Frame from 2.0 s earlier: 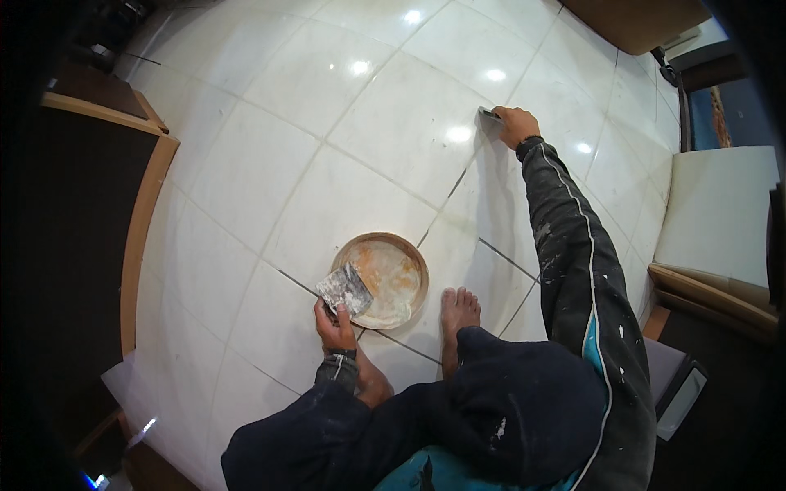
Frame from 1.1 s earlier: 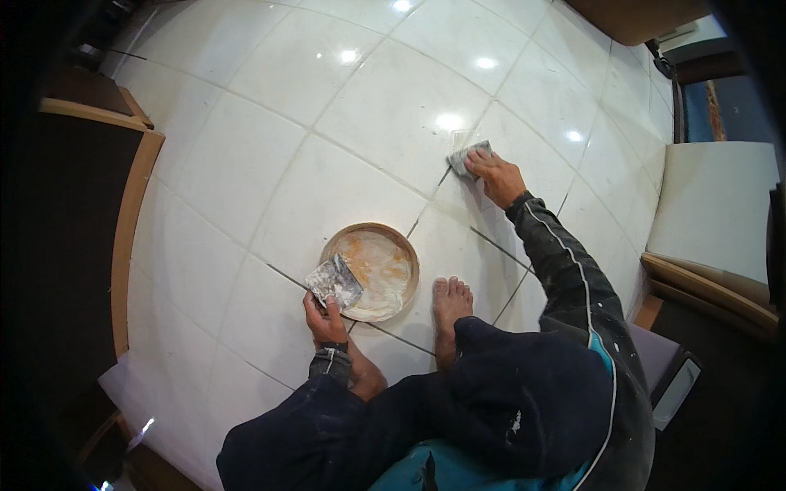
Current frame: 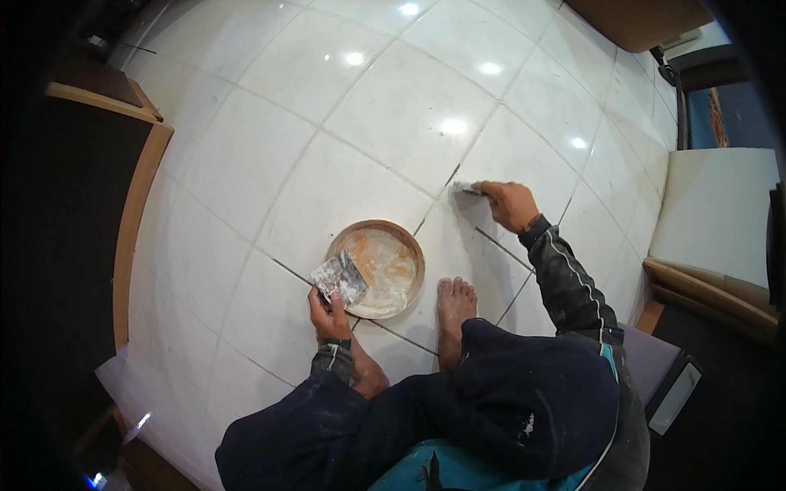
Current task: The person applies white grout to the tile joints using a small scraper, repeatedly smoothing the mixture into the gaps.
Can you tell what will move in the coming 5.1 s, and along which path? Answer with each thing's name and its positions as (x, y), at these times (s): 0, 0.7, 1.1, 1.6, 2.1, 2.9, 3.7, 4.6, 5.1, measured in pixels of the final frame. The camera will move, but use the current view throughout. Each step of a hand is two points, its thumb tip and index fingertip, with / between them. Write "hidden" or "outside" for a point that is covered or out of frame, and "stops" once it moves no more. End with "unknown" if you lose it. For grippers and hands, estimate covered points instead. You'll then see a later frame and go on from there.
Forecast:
grey metal grout scraper: (467, 189) (477, 162) (448, 170) (469, 184) (456, 196) (502, 230) (452, 216) (498, 236) (469, 243)
right hand: (493, 199)/(477, 189) (501, 181)/(484, 169) (469, 189)/(456, 173) (493, 189)/(474, 181) (480, 200)/(462, 193) (517, 245)/(504, 229) (474, 230)/(454, 222) (514, 259)/(500, 239) (483, 263)/(470, 246)

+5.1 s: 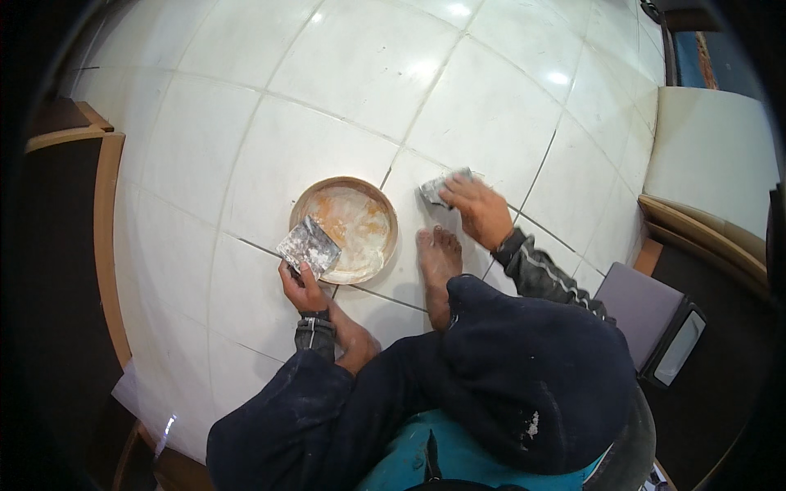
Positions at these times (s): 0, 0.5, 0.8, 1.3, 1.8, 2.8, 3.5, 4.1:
grey metal grout scraper: (443, 188) (494, 192) (486, 186) (434, 205) (418, 153) (478, 190) (384, 184) (375, 188)
white-speckled metal scraper: (308, 248) (309, 249) (309, 249) (308, 250) (309, 247) (330, 235) (327, 238) (331, 232)
round orange grout bowl: (344, 230) (344, 230) (344, 230) (344, 230) (344, 230) (370, 216) (373, 210) (373, 210)
left hand: (301, 263)/(291, 253) (301, 266)/(289, 255) (302, 266)/(291, 255) (301, 267)/(290, 256) (301, 266)/(289, 254) (318, 254)/(304, 243) (327, 254)/(323, 225) (325, 251)/(327, 223)
right hand: (462, 208)/(445, 191) (514, 205)/(495, 202) (506, 201)/(490, 183) (448, 227)/(434, 207) (441, 162)/(427, 162) (492, 206)/(489, 182) (398, 202)/(397, 171) (388, 211)/(387, 173)

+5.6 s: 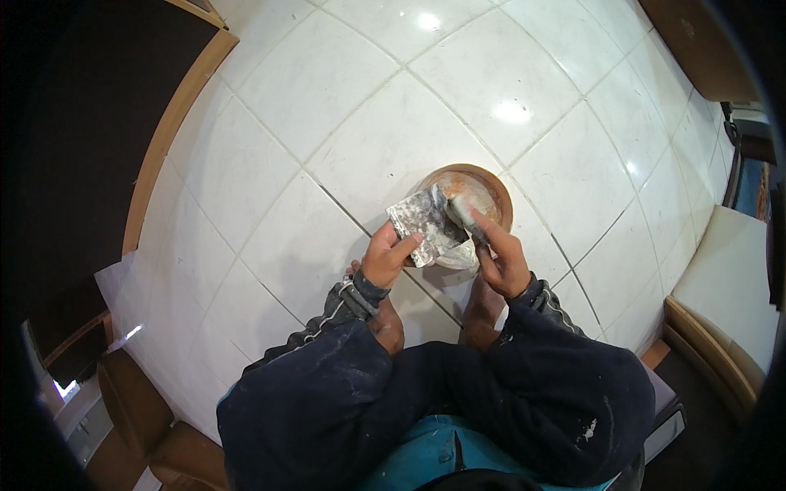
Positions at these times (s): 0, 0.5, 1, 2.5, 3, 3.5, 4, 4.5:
grey metal grout scraper: (465, 217) (499, 210) (489, 207) (496, 220) (483, 227) (533, 225) (618, 205) (608, 215)
white-speckled metal scraper: (426, 226) (427, 223) (427, 222) (426, 211) (457, 225) (383, 233) (390, 227) (392, 229)
left hand: (419, 236)/(423, 214) (417, 234)/(422, 213) (419, 235)/(421, 215) (424, 234)/(425, 215) (439, 255)/(451, 221) (380, 234)/(375, 213) (364, 228)/(358, 208) (352, 216)/(348, 201)
right hand: (485, 242)/(476, 205) (503, 232)/(506, 204) (499, 229)/(502, 199) (507, 227)/(505, 214) (492, 228)/(489, 212) (546, 233)/(550, 214) (628, 224)/(623, 205) (609, 235)/(606, 216)

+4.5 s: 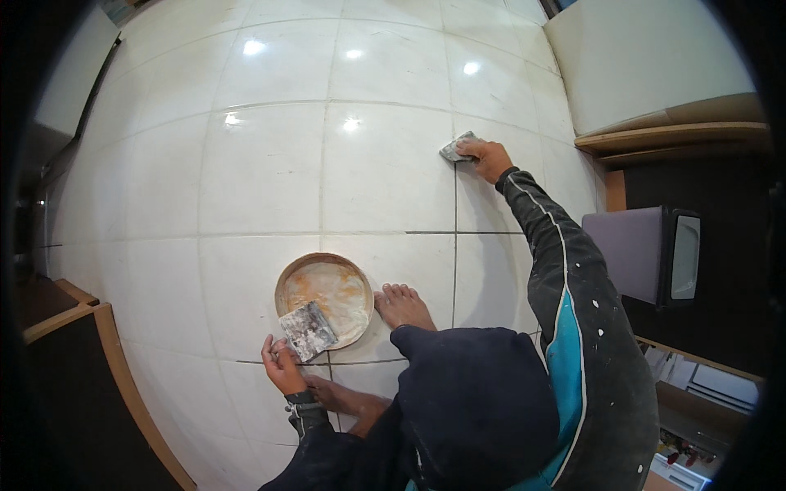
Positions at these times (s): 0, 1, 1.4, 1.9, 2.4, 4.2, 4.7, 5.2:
grey metal grout scraper: (461, 149) (459, 183) (469, 194) (455, 130) (464, 213) (466, 129) (464, 148) (449, 153)
left hand: (279, 345)/(270, 335) (266, 351)/(258, 343) (268, 352)/(259, 343) (268, 357)/(260, 350) (271, 353)/(263, 344) (271, 357)/(263, 350) stops
right hand: (476, 161)/(460, 151) (472, 198)/(458, 187) (490, 196)/(474, 192) (469, 141)/(459, 128) (486, 224)/(469, 218) (467, 143)/(468, 131) (471, 153)/(466, 140) (468, 164)/(454, 150)

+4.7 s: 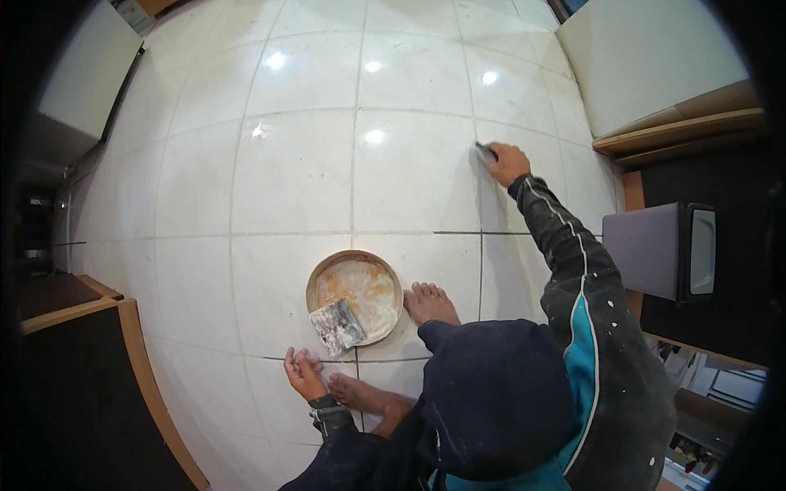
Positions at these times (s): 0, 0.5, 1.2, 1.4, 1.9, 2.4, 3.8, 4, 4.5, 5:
grey metal grout scraper: (485, 151) (471, 156) (480, 229) (492, 217) (482, 257) (472, 229) (438, 241) (446, 265) (426, 232) (421, 237)
right hand: (492, 155)/(487, 144) (489, 166)/(476, 154) (500, 238)/(490, 226) (498, 229)/(492, 213) (496, 273)/(482, 256) (477, 248)/(475, 231) (448, 260)/(439, 239) (459, 276)/(451, 257) (427, 259)/(428, 244) (426, 266)/(417, 242)

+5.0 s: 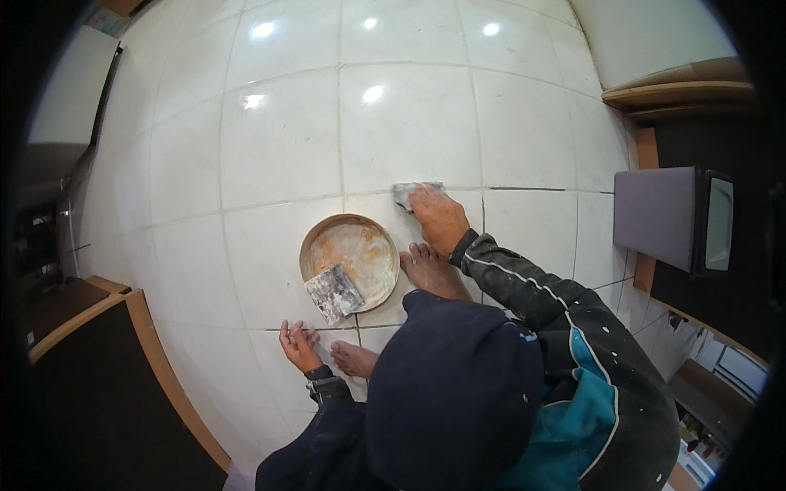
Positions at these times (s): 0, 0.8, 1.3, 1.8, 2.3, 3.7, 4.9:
grey metal grout scraper: (416, 195) (352, 186) (400, 185) (467, 185) (478, 202) (478, 188) (453, 208)
left hand: (294, 328)/(284, 322) (311, 323)/(301, 313) (307, 324)/(298, 315) (307, 325)/(299, 317) (305, 329)/(296, 322) (309, 317)/(302, 308) (320, 306)/(310, 302)
right hand: (423, 226)/(412, 200) (367, 194)/(361, 198) (423, 191)/(406, 196) (490, 192)/(470, 197) (488, 204)/(476, 189) (502, 199)/(477, 199) (463, 211)/(456, 197)

